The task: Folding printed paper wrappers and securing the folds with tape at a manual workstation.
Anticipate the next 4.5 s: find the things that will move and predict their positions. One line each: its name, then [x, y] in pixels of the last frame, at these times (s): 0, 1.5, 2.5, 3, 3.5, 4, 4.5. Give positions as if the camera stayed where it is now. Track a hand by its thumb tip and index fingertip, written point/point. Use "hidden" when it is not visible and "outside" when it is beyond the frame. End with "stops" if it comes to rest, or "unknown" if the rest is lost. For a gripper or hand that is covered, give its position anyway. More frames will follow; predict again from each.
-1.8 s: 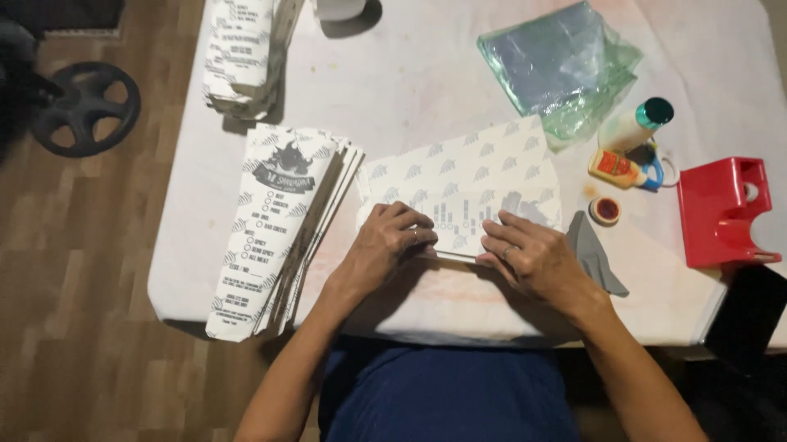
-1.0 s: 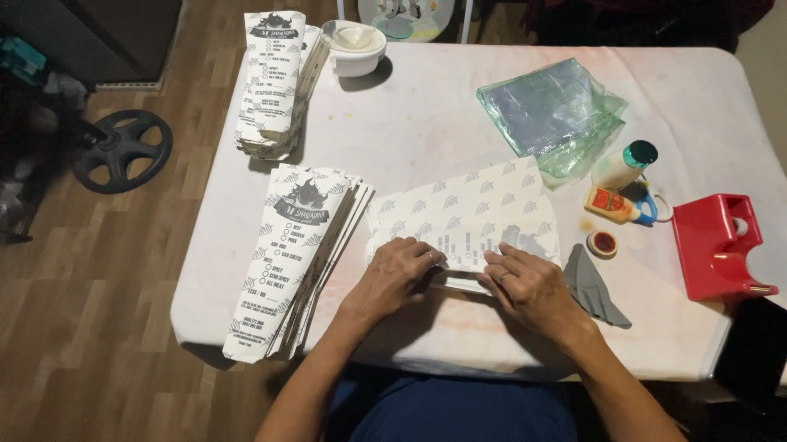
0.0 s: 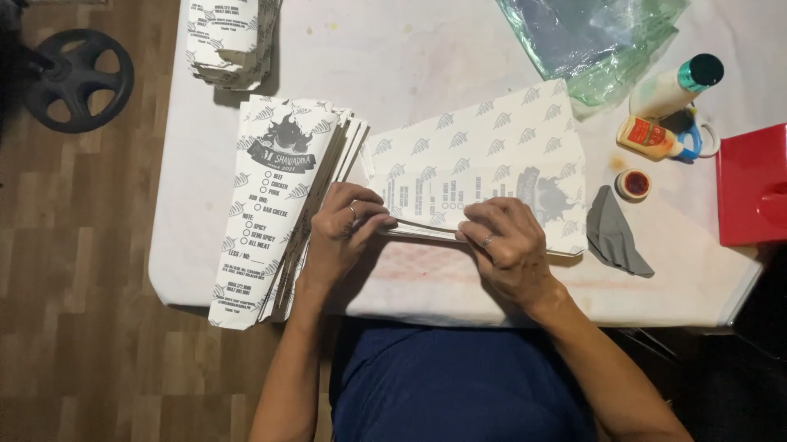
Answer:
small round cap with red inside: [633, 185] [633, 185] [633, 185] [633, 185] [560, 218] hidden hidden
left hand: [393, 213]/[387, 214] [408, 221]/[414, 214] [460, 285]/[463, 221] [458, 283]/[463, 221] [459, 283]/[461, 222] [460, 276]/[461, 220] [460, 276]/[460, 219]
right hand: [455, 230]/[464, 230] [470, 219]/[476, 213] [518, 224]/[532, 226] [564, 222]/[577, 227] [538, 214]/[554, 209] [527, 247]/[535, 239] [533, 242]/[540, 235]

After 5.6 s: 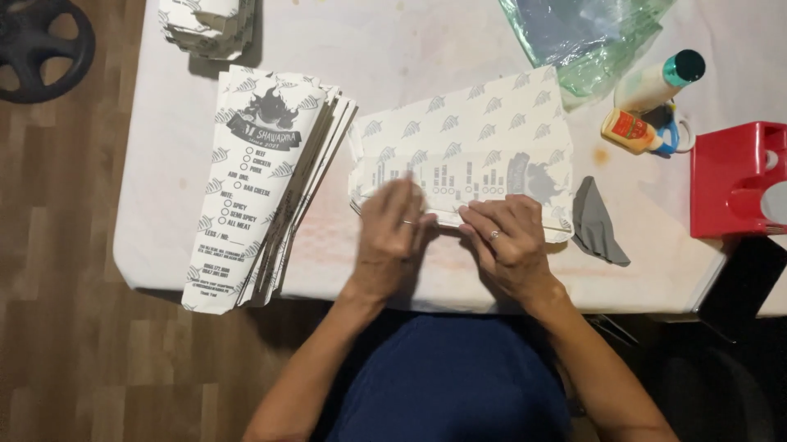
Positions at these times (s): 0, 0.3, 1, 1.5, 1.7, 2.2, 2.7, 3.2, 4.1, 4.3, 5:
printed paper shawarma wrapper: [465, 153] [467, 156] [466, 157] [463, 147] [459, 144] [457, 160] [464, 181] [463, 180] [470, 181] stops
left hand: [438, 211]/[423, 187] [393, 200]/[382, 183] [370, 214]/[370, 198] [445, 225]/[438, 205] [456, 221]/[444, 182] [456, 226]/[441, 186] [455, 225]/[443, 187] [403, 178]/[408, 176] [403, 181]/[413, 178] [406, 184]/[415, 181] [465, 223]/[462, 179]
right hand: [459, 227]/[462, 212] [461, 221]/[463, 212] [464, 211]/[466, 210] [459, 193]/[461, 191] [457, 164]/[462, 169] [475, 79]/[477, 75] [457, 188]/[458, 191] [459, 188]/[462, 192] [506, 201]/[508, 204] [506, 199]/[509, 202] [525, 211]/[525, 209]

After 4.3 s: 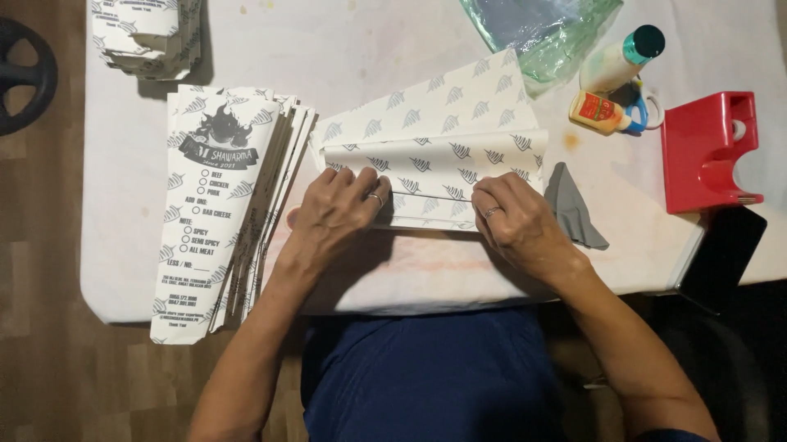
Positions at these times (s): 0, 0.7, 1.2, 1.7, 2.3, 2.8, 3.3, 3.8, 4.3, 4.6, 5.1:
printed paper shawarma wrapper: [437, 183] [439, 184] [434, 188] [434, 184] [431, 183] [434, 182] [430, 181] [434, 185] [438, 182] [438, 188] [262, 142]
small round cap with red inside: [294, 219] [294, 219] [297, 220] [398, 156] [494, 139] hidden hidden hidden [561, 206] [599, 190] [597, 188]
left hand: [374, 191]/[383, 187] [437, 225]/[429, 180] [421, 205]/[448, 188] [444, 235]/[444, 195] [449, 239]/[443, 184] [443, 234]/[433, 211] [445, 238]/[442, 184] [451, 235]/[442, 183] [403, 191]/[428, 175] [420, 187]/[415, 208] [211, 189]/[199, 141]
right hand: [475, 197]/[479, 199] [497, 206]/[497, 204] [306, 243]/[297, 228] [403, 167]/[393, 153] [501, 159]/[489, 130] [321, 175]/[303, 163] [457, 148]/[449, 127] [475, 140]/[467, 120] [553, 213]/[551, 195] [593, 198]/[599, 171] [519, 205]/[517, 192]

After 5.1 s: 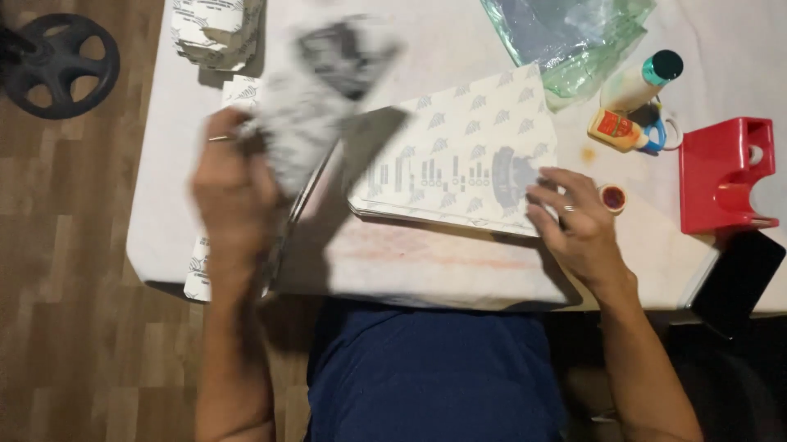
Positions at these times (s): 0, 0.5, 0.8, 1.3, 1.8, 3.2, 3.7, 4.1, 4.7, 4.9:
printed paper shawarma wrapper: [301, 123] [258, 174] [247, 181] stops
left hand: [253, 159]/[250, 115] [280, 220]/[222, 199] [331, 202]/[302, 185] [390, 192]/[393, 194] [386, 198]/[382, 196] [368, 178]/[352, 185] [385, 207]/[394, 192] [429, 246]/[430, 197] [434, 260]/[443, 197] [434, 259]/[442, 196]
right hand: [529, 205]/[528, 191] [485, 218]/[487, 206] [488, 216]/[488, 209] [490, 206]/[493, 204] [424, 206]/[428, 207] [432, 196]/[436, 191] [449, 202]/[458, 199] [471, 203]/[476, 196] [491, 203]/[504, 205] [493, 203]/[508, 203]

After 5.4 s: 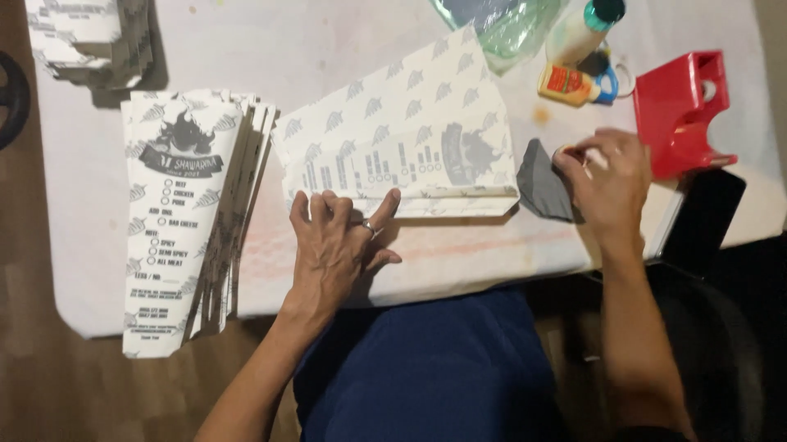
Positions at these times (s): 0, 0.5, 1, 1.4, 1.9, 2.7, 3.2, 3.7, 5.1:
small round cap with red inside: [572, 160] hidden hidden hidden hidden [409, 188] [468, 183] [463, 185] [472, 197]
left hand: [399, 257]/[396, 192] [398, 258]/[392, 194] [400, 255]/[390, 192] [401, 258]/[393, 193] [400, 258]/[393, 191] [400, 261]/[355, 188] [400, 256]/[362, 193] [400, 255]/[384, 199] [401, 254]/[387, 200]
right hand: [559, 154]/[579, 149] [429, 215]/[426, 206] [395, 212]/[392, 205] [417, 218]/[415, 209] [428, 211]/[427, 197] [403, 206]/[396, 179] [460, 197]/[461, 172] [456, 213]/[438, 211] [461, 214]/[433, 203]

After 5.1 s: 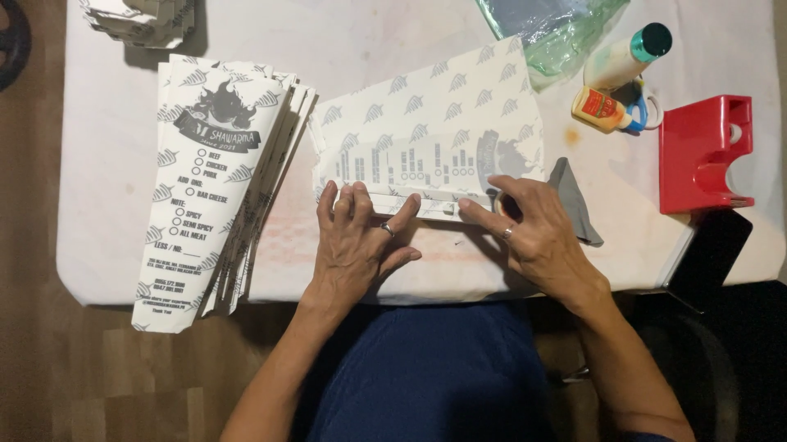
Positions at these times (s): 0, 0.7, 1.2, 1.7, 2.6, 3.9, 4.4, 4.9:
small round cap with red inside: [507, 204] [510, 203] [488, 181] [437, 189] hidden [298, 206] stops
left hand: [421, 252]/[416, 197] [422, 252]/[418, 197] [423, 252]/[417, 196] [425, 253]/[378, 179] [424, 202]/[417, 186] [402, 224]/[398, 204] [430, 213]/[409, 168] [431, 214]/[407, 171]
right hand: [491, 219]/[464, 206] [508, 214]/[469, 211] [478, 195]/[490, 157] [424, 204]/[423, 183] [425, 204]/[426, 197] [430, 190]/[430, 190] [426, 142]/[433, 147] [437, 50]/[440, 46]

